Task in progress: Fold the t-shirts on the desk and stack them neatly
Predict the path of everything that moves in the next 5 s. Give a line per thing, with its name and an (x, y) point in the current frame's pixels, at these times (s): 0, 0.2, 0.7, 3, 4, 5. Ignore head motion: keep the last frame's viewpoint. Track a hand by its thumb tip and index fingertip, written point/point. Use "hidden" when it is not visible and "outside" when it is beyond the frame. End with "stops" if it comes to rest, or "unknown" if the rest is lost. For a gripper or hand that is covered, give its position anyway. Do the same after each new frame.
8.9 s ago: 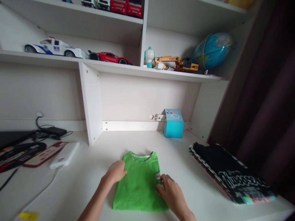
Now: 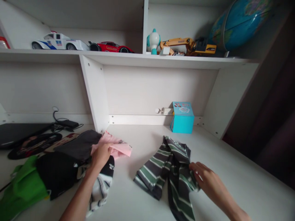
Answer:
green and grey striped shirt: (168, 172) (167, 171) (169, 167) (172, 154) (165, 174) (154, 158)
pink t-shirt: (113, 146) (89, 132) (79, 141) stops
left hand: (108, 146)/(111, 144) (71, 127)/(69, 121) (138, 186)/(146, 171) (121, 109)/(121, 105) (151, 148)/(149, 142) unknown
right hand: (195, 171)/(190, 172) (191, 171)/(186, 172) (165, 212)/(158, 200) unknown

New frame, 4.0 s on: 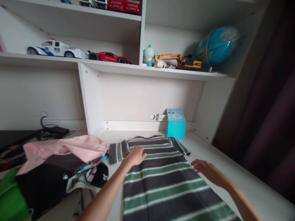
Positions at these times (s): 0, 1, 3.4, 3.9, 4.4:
green and grey striped shirt: (161, 181) (150, 165) (166, 166) (162, 165) (162, 165)

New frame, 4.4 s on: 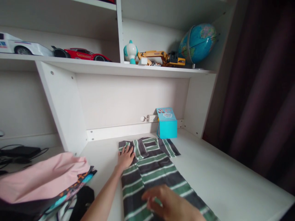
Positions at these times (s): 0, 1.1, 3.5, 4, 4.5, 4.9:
green and grey striped shirt: (154, 175) (157, 178) (144, 184) stops
left hand: (135, 153)/(133, 147) (138, 154)/(135, 148) (153, 152)/(148, 144) (152, 149)/(147, 141) (143, 159)/(138, 151) (150, 178)/(139, 160)

